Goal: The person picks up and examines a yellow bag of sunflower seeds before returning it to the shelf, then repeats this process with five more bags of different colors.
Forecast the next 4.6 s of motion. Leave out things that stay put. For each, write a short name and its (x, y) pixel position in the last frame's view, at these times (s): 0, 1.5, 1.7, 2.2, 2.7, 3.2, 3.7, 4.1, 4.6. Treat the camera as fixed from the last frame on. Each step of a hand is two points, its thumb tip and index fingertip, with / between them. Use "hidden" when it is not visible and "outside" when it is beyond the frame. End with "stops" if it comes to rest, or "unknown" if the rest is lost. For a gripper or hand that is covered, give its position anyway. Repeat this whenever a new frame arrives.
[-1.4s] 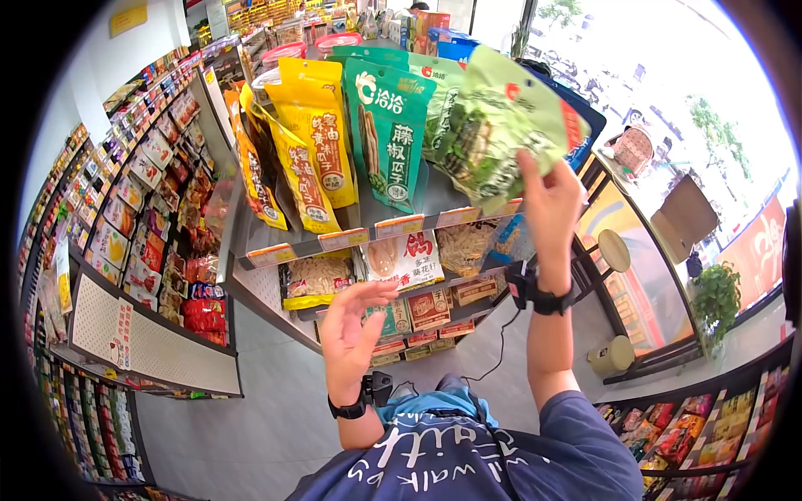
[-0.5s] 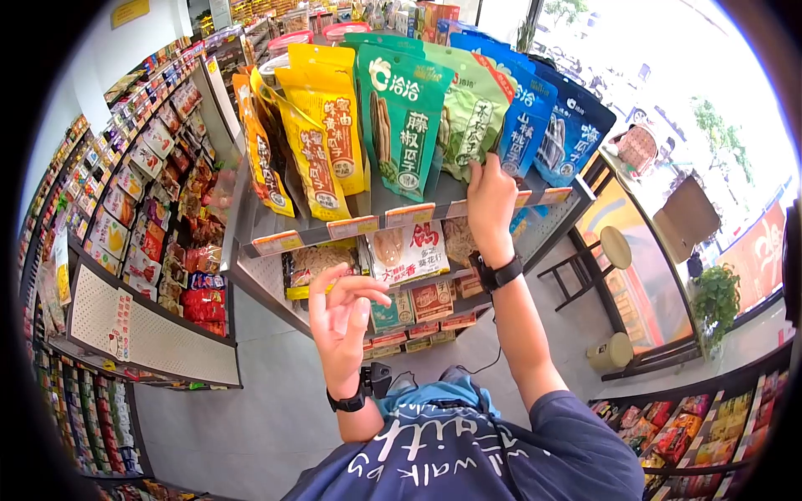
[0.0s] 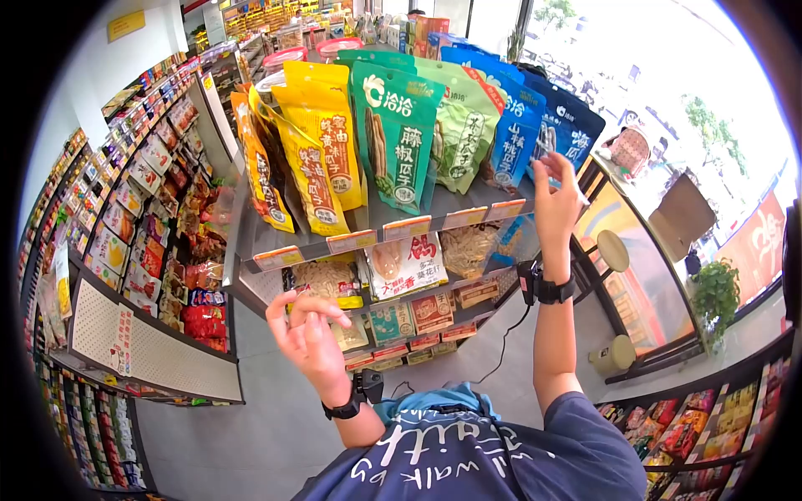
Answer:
bright blue sunflower seed bag: (515, 134) (486, 248) (496, 252) (481, 238) (493, 216) (575, 230) (605, 268) (592, 285) (562, 277)
left hand: (315, 314)/(293, 288) (454, 294)/(411, 248) (482, 303)/(426, 244) (500, 308)/(420, 240) (521, 299)/(415, 252) (597, 315)/(492, 288) (614, 337)/(536, 331) (600, 340)/(542, 343) (585, 332)/(585, 326)
right hand: (541, 162)/(551, 155) (537, 281)/(555, 265) (547, 284)/(564, 270) (579, 287)/(573, 289) (565, 271)/(566, 269) (639, 268)/(633, 266) (651, 276)/(641, 287) (629, 296)/(620, 305) (595, 324)/(593, 319)

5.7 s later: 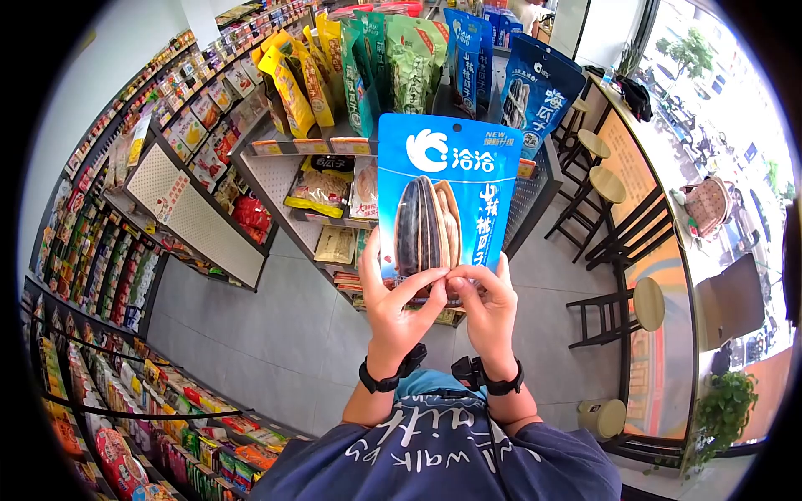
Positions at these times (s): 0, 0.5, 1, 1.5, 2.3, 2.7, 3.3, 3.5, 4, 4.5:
bright blue sunflower seed bag: (446, 203) (457, 213) (455, 219) (434, 213) (396, 140) (389, 164) (447, 113) (503, 83) (445, 72) (456, 70)
left hand: (440, 285)/(439, 270) (444, 292)/(438, 281) (435, 300)/(434, 291) (420, 286)/(420, 277) (373, 204)/(372, 199) (302, 208)/(312, 202) (297, 195)/(311, 199) (298, 194)/(313, 199) (293, 203)/(301, 211) (284, 207)/(291, 204)
right hand: (452, 282)/(453, 275) (453, 298)/(453, 290) (453, 305)/(450, 298) (437, 293)/(436, 285) (404, 216)/(403, 202) (407, 212)/(419, 185) (522, 117)/(513, 120) (570, 92)/(564, 101) (473, 58)/(484, 71) (466, 77)/(484, 80)

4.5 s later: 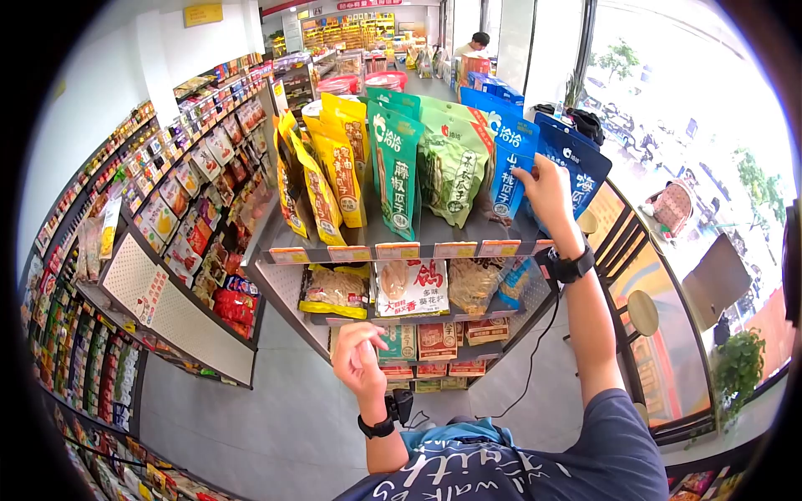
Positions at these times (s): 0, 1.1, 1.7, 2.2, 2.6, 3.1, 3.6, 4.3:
dark navy sunflower seed bag: (576, 169) (566, 181) (541, 265) (485, 296) (474, 302) (479, 306) (466, 308) (464, 304)
left hand: (366, 338)/(371, 333) (393, 333)/(395, 331) (428, 325)/(429, 321) (404, 342)/(399, 338) (402, 342)/(400, 338) (403, 326)/(413, 341) (463, 365)/(437, 319) (456, 357)/(434, 320)
right hand: (514, 172)/(529, 173) (580, 198)/(584, 206) (580, 297)/(573, 313) (531, 307)/(524, 314) (523, 310)/(513, 311) (533, 314)/(523, 312) (534, 305)/(521, 311) (529, 344)/(527, 352)

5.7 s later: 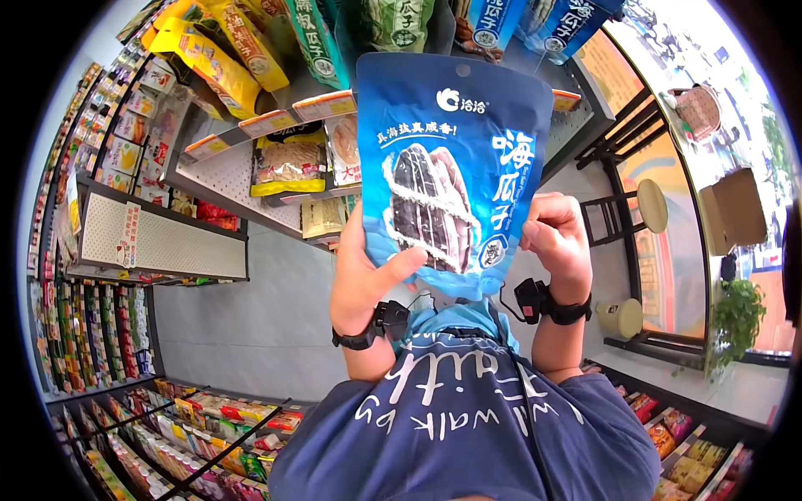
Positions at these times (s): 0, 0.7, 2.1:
dark navy sunflower seed bag: (449, 175) (423, 160) (444, 161)
left hand: (424, 256)/(398, 195) (330, 200)/(363, 173) (402, 231)/(347, 145)
right hand: (524, 230)/(526, 246) (504, 211)/(494, 198) (533, 192)/(519, 186)

